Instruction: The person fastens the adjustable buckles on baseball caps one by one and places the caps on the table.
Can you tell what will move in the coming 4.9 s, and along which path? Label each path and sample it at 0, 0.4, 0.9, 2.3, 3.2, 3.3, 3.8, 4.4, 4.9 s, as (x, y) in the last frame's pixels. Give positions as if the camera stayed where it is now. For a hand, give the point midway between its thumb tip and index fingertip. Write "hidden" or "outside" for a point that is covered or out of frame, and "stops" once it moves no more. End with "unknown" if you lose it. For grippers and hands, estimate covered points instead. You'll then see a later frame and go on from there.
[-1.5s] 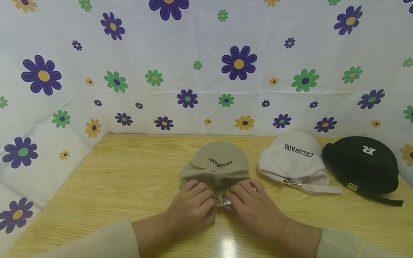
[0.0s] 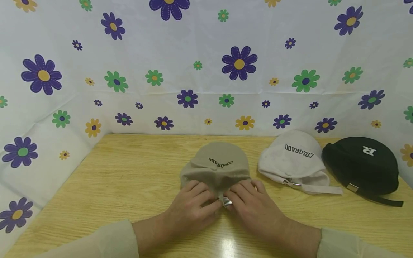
right hand: (219, 195) (220, 194) (219, 195) (221, 197) (220, 200) (221, 200) (224, 200) (216, 203) (218, 202)

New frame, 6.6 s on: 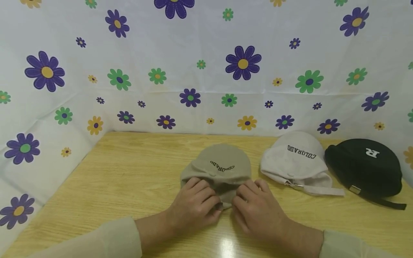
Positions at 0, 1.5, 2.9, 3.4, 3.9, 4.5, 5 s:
right hand: (228, 200) (217, 203) (225, 203) (228, 204) (230, 204) (229, 203) (218, 202)

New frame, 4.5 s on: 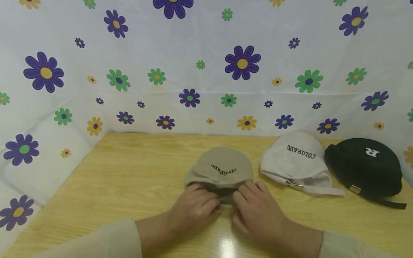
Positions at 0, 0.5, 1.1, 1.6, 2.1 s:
left hand: (213, 199) (216, 203) (219, 205) (218, 199) (218, 193)
right hand: (229, 203) (218, 202) (222, 201) (226, 195) (226, 196)

